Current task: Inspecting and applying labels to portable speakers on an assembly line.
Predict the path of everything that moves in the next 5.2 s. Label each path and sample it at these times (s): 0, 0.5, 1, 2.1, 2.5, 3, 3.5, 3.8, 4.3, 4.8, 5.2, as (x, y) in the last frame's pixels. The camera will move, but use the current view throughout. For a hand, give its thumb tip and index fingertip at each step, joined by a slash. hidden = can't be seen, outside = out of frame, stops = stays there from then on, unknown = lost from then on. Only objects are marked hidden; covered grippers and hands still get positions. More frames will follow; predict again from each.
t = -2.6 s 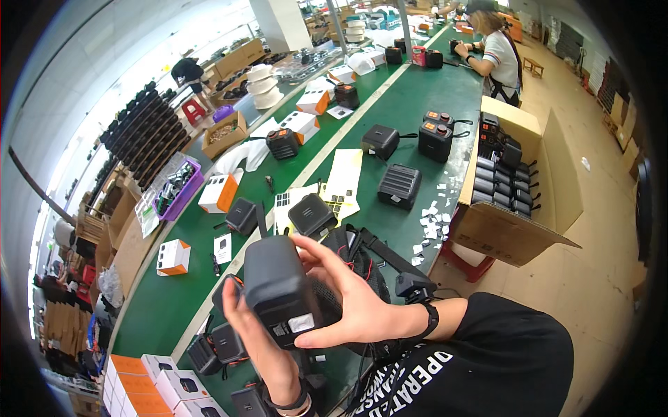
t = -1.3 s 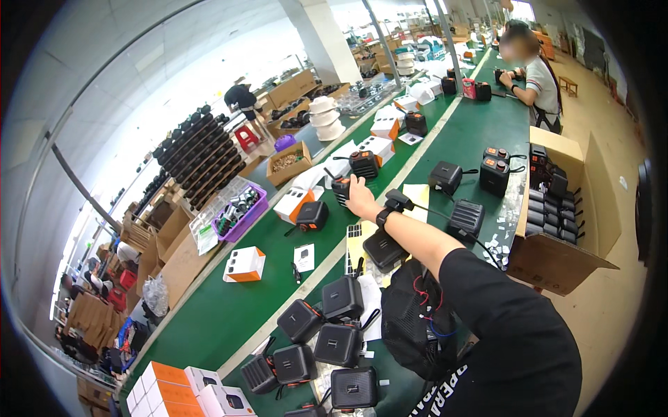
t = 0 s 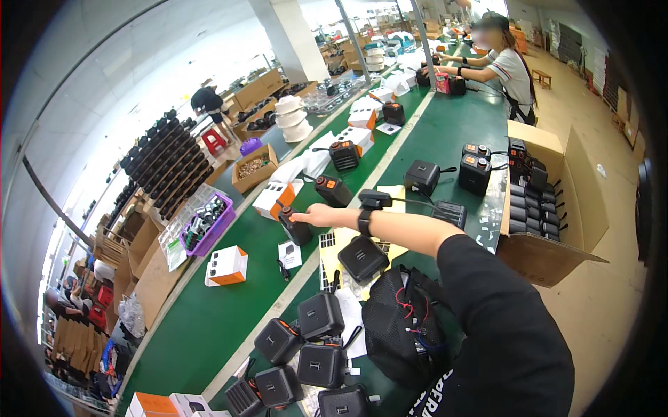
black portable speaker with orange buttons: (295, 226) (348, 179) stops
black portable speaker with orange buttons: (362, 259) (359, 259) (374, 321) (385, 410) (374, 397) (370, 398) (354, 396) (360, 387) (450, 194) (454, 202) (454, 202)
left hand: outside outside (374, 395)/(314, 353) outside/(311, 404) (398, 414)/outside outside (339, 416)/(307, 386) (361, 400)/(324, 376) (332, 406)/(294, 380) (319, 319)/(272, 303) (330, 323)/(274, 285)
right hand: (290, 220)/(310, 221) (373, 279)/(352, 236) (372, 287)/(351, 315) (411, 405)/(383, 365) (405, 384)/(373, 326) (413, 410)/(360, 351) (385, 397)/(345, 357) (378, 384)/(351, 360) (448, 209)/(464, 186) (458, 218)/(487, 192) (380, 341)/(374, 283)

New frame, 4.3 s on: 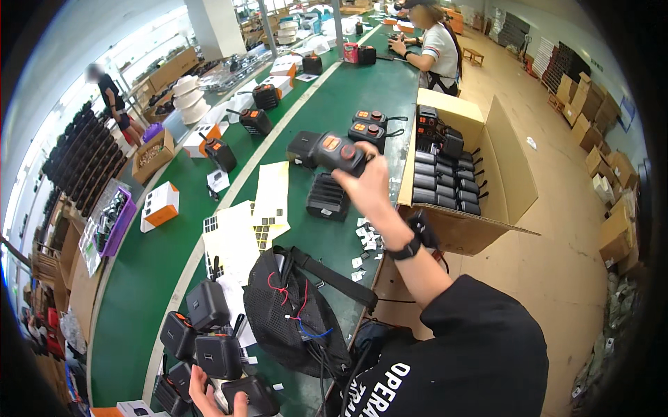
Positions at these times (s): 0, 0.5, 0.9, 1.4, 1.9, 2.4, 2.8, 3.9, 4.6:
black portable speaker with orange buttons: (340, 156) (343, 172) stops
black portable speaker with orange buttons: (208, 305) (202, 302) (187, 287) (250, 375) (241, 368) (223, 361) (199, 351) (177, 267) (184, 204)
left hand: (241, 394)/(196, 370) (216, 301)/(172, 289) (216, 305)/(149, 270) (289, 401)/(226, 366) (245, 380)/(203, 352) (179, 365)/(197, 339) (193, 363)/(213, 332) outside (238, 384)/(205, 377)
right hand: (339, 173)/(357, 148) (349, 182)/(382, 152) (263, 323)/(251, 259) (293, 389)/(235, 345) (250, 352)/(224, 323) (257, 341)/(218, 305) (248, 390)/(215, 304) (179, 278)/(175, 254) (217, 329)/(232, 309)

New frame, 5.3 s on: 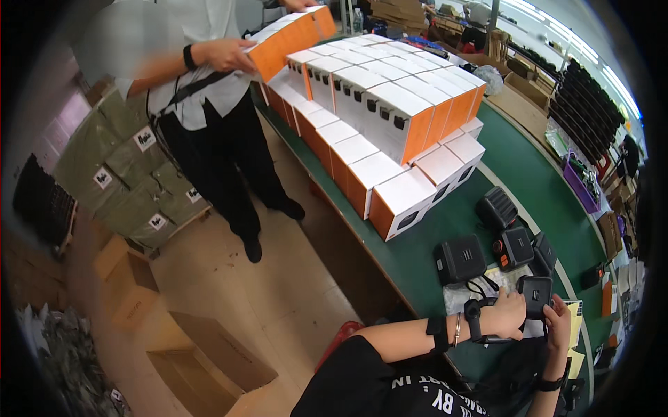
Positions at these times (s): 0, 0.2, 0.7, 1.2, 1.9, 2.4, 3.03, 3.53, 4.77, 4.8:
black portable speaker with orange buttons: (534, 296) (536, 301) (592, 320) (589, 354) (590, 303) (591, 312) (592, 306) (589, 313) (583, 336) (579, 346)
left hand: (515, 342)/(516, 304) (515, 345)/(522, 301) (543, 324)/(578, 268) (567, 366)/(588, 320) (577, 277)/(576, 299) (581, 283)/(580, 284) (570, 319)/(593, 262) (565, 343)/(609, 241) (544, 361)/(589, 312) (536, 363)/(588, 327)
right hand: (549, 309)/(554, 294) (538, 313)/(542, 304) (564, 345)/(601, 305) (576, 375)/(599, 337) (578, 350)/(594, 316) (567, 333)/(603, 326) (565, 336)/(594, 321) (563, 334)/(576, 324) (584, 350)/(583, 331) (582, 348)/(572, 328)

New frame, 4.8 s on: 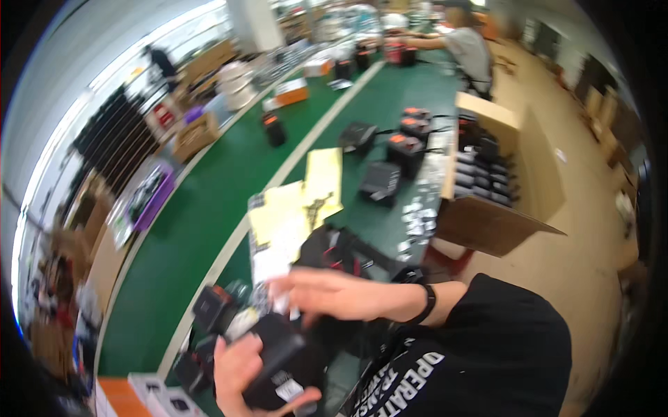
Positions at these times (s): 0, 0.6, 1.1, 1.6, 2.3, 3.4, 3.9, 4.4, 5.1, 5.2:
black portable speaker with orange buttons: (282, 363) (420, 190) (417, 181) stops
black portable speaker with orange buttons: (296, 379) (296, 379) (286, 384) (290, 344) (285, 342) (294, 332) (299, 350) (270, 327) (278, 333) (273, 333)
left hand: (321, 393)/(251, 354) (301, 396)/(246, 368) (318, 388)/(260, 388) (324, 372)/(238, 386) (311, 374)/(242, 337) (337, 373)/(182, 351) (338, 380)/(273, 361) (226, 329)/(255, 307) (241, 339)/(290, 317) (244, 344)/(297, 320)
right hand: (288, 293)/(269, 291) (415, 207)/(434, 176) (400, 223)/(424, 194) (328, 364)/(275, 304) (331, 362)/(283, 300) (333, 361)/(287, 308) (341, 379)/(291, 332) (317, 365)/(276, 265) (314, 344)/(296, 255) (308, 336)/(287, 253)

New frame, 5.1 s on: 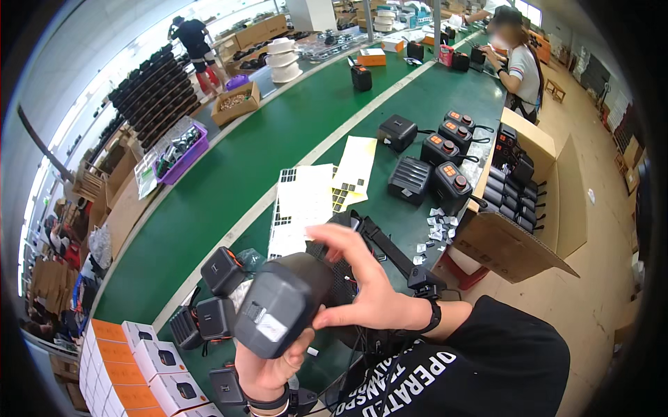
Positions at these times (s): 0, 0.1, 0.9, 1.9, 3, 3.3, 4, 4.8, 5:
black portable speaker with orange buttons: (282, 305) (276, 305) (256, 307) (262, 144) stops
black portable speaker with orange buttons: (222, 271) (222, 271) (222, 271) (221, 274) (282, 340) (264, 338) (243, 332) (247, 311) (245, 324)
left hand: (244, 303)/(298, 291) (245, 308)/(303, 296) (246, 334)/(231, 310) (218, 388)/(193, 371) (309, 374)/(234, 344) (244, 369)/(210, 323) (192, 352)/(213, 319) (209, 348)/(217, 314) (229, 353)/(226, 320)
right hand: (313, 323)/(317, 231) (310, 313)/(309, 228) (263, 300)/(266, 287) (239, 270)/(206, 259) (304, 362)/(280, 283) (307, 318)/(269, 279) (276, 355)/(243, 281) (261, 351)/(249, 261) (259, 365)/(231, 283)

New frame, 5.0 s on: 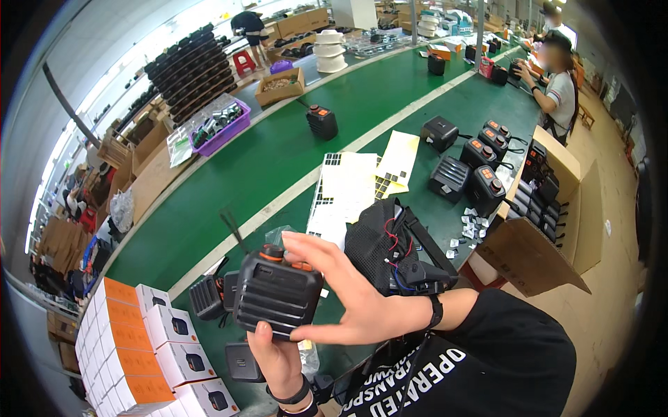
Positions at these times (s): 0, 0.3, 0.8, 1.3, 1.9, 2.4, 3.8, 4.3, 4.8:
black portable speaker with orange buttons: (278, 295) (277, 281) (260, 166) (290, 147) stops
black portable speaker with orange buttons: (231, 290) (231, 290) (231, 290) (242, 292) (297, 317) (313, 356) (296, 322) (284, 318) (254, 257)
left hand: (262, 322)/(260, 290) (268, 323)/(252, 296) (252, 385)/(243, 356) outside (306, 364)/(242, 325) (341, 377)/(266, 343) (253, 324)/(290, 303) (244, 346)/(265, 301) (260, 357)/(229, 345)
right hand: (298, 334)/(292, 240) (285, 293)/(273, 253) (246, 190)/(240, 161) (267, 306)/(251, 257) (360, 290)/(333, 277) (375, 374)/(359, 307) (311, 358)/(314, 268) (297, 356)/(302, 271) (263, 244)/(278, 242)

